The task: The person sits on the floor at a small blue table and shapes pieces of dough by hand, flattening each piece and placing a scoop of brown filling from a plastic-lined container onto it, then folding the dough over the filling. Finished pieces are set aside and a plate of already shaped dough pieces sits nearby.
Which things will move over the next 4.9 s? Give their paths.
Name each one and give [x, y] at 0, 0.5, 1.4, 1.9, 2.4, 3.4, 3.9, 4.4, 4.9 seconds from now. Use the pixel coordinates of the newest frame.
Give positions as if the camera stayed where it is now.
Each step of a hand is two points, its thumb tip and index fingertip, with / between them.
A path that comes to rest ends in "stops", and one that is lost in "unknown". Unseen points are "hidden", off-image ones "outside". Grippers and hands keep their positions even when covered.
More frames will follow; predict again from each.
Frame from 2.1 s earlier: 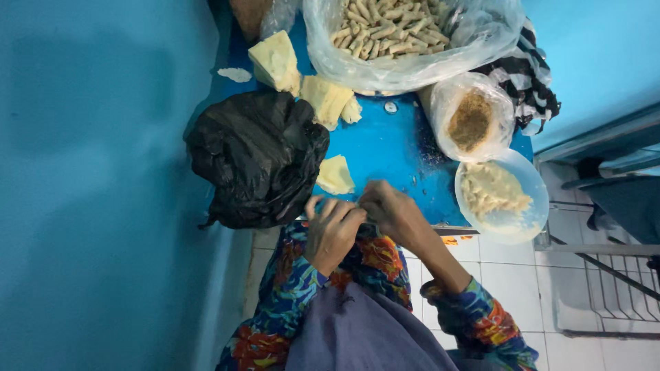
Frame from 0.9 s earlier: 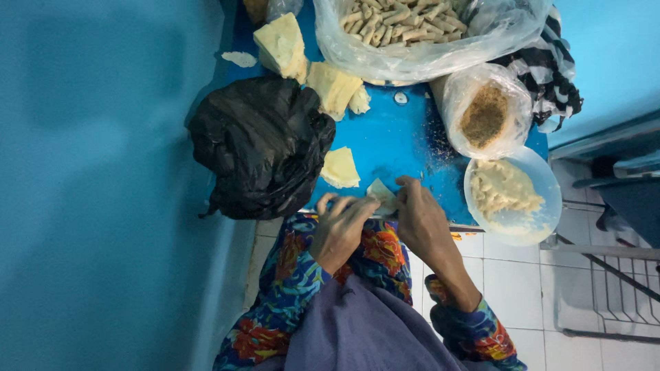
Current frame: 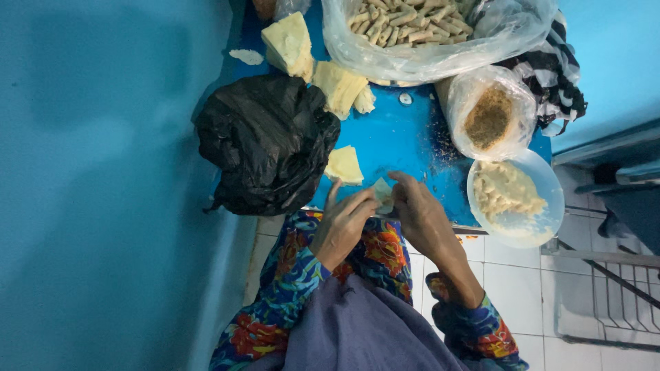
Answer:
thin pale dough wrapper: hidden hidden hidden hidden hidden [327, 167] [327, 172] [365, 192] [403, 198]
left hand: [371, 212]/[375, 204] [367, 199]/[374, 195] [366, 189]/[372, 181] [364, 200]/[370, 187] [373, 195]/[367, 158] [324, 172]/[319, 144] [327, 173]/[318, 141] [347, 189]/[348, 164] [374, 217]/[370, 196]
right hand: [397, 203]/[392, 175] [384, 210]/[382, 171] [388, 200]/[381, 165] [384, 197]/[383, 165] [391, 209]/[379, 166] [335, 175]/[333, 142] [341, 173]/[338, 144] [392, 199]/[382, 182] [470, 224]/[479, 193]

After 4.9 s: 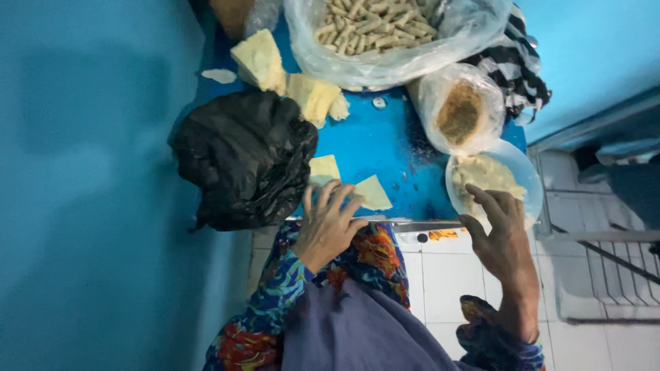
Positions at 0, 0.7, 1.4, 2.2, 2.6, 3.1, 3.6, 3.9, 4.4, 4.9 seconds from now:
thin pale dough wrapper: [371, 194] [371, 194] [363, 218] [380, 189] [369, 207] [369, 207] [369, 207] [362, 205] [368, 208] [370, 208]
left hand: [365, 222]/[358, 201] [375, 230]/[369, 224] [353, 231]/[358, 223] [363, 199]/[377, 187] [358, 219]/[364, 214] [355, 219]/[363, 212] [349, 220]/[354, 216] [352, 219]/[357, 213] [347, 223]/[355, 217] [357, 221]/[352, 217]
right hand: [460, 220]/[466, 188] [469, 234]/[476, 210] [387, 217]/[371, 193] [408, 195]/[401, 173] [470, 124]/[478, 112] [449, 109]/[459, 92] [369, 211]/[369, 195] [381, 218]/[374, 203] [391, 210]/[385, 190] [446, 160]/[454, 134]

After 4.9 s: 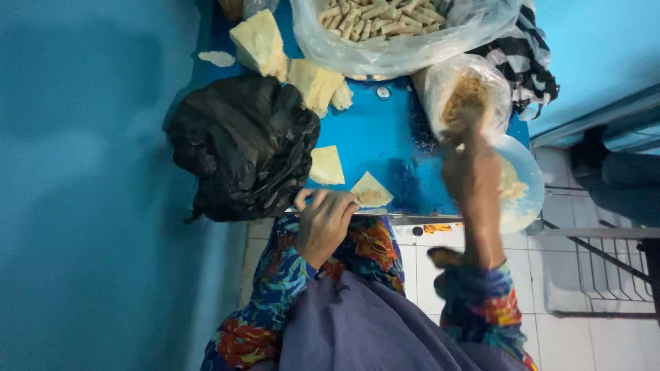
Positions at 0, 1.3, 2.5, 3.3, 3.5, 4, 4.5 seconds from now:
left hand: [356, 205]/[351, 201] [351, 205]/[356, 201] [349, 208]/[360, 198] [357, 195]/[360, 190] [355, 195]/[363, 186] [358, 191]/[360, 192] [359, 195]/[361, 187]
right hand: [448, 145]/[458, 118] [385, 201]/[383, 174] [391, 195]/[387, 167] [374, 202]/[366, 165] [368, 195]/[366, 156] [371, 191]/[370, 158] [374, 192]/[376, 168]

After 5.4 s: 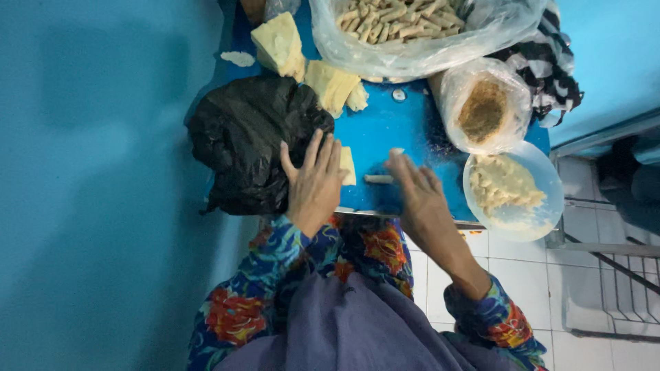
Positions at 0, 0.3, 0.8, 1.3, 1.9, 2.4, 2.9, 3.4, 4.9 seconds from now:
thin pale dough wrapper: [348, 166] [348, 166] [335, 166] [341, 165] [377, 183] [378, 181] [379, 180] [387, 181] [389, 194]
narrow pale dough scrap: hidden hidden hidden hidden hidden hidden hidden [415, 163] [327, 148]
left hand: [348, 171]/[337, 143] [339, 167]/[332, 142] [317, 172]/[319, 137] [332, 168]/[327, 137] [343, 176]/[345, 162] [370, 206]/[375, 195] [374, 211]/[375, 197] [378, 213]/[381, 197] [373, 215]/[379, 202]
right hand: [406, 205]/[390, 157] [389, 185]/[385, 148] [341, 177]/[342, 130] [352, 164]/[357, 131] [389, 199]/[385, 167] [392, 188]/[393, 164] [396, 183]/[397, 160] [423, 151]/[430, 121] [467, 206]/[474, 179]

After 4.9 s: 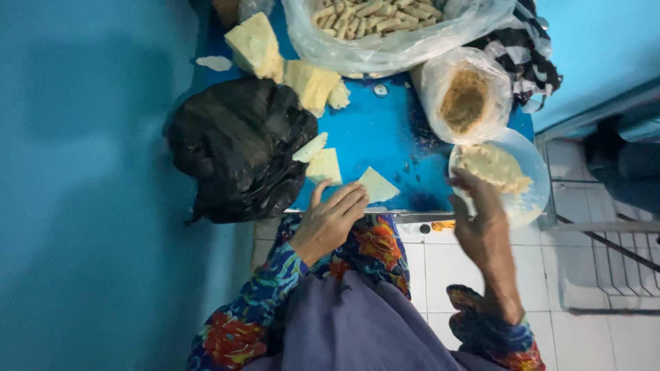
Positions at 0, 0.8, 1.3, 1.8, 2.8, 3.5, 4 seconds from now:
right hand: [452, 198]/[456, 171] [469, 221]/[477, 201] [388, 193]/[364, 166] [389, 184]/[378, 163] [385, 198]/[363, 169] [458, 109]/[461, 95] [441, 94]/[454, 62]

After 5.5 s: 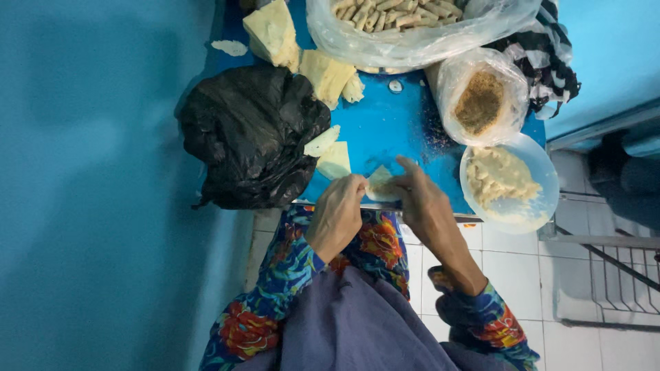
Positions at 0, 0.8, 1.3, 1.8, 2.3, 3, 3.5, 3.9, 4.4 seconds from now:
narrow pale dough scrap: [322, 141] [322, 141] [322, 141] [322, 141] [322, 141] [322, 141] [322, 141] [330, 131] [370, 161]
left hand: [362, 190]/[363, 182] [368, 204]/[380, 189] [362, 201]/[379, 188] [371, 188]/[376, 183] [373, 194]/[378, 186] [378, 186]/[379, 176] [381, 185]/[374, 157] [329, 139]/[324, 141] [359, 158]/[370, 154]
right hand: [399, 189]/[398, 159] [406, 191]/[409, 161] [399, 191]/[397, 155] [391, 201]/[390, 153] [394, 191]/[390, 153] [396, 185]/[393, 149] [402, 201]/[390, 158] [409, 127]/[416, 80] [383, 162]/[412, 120]

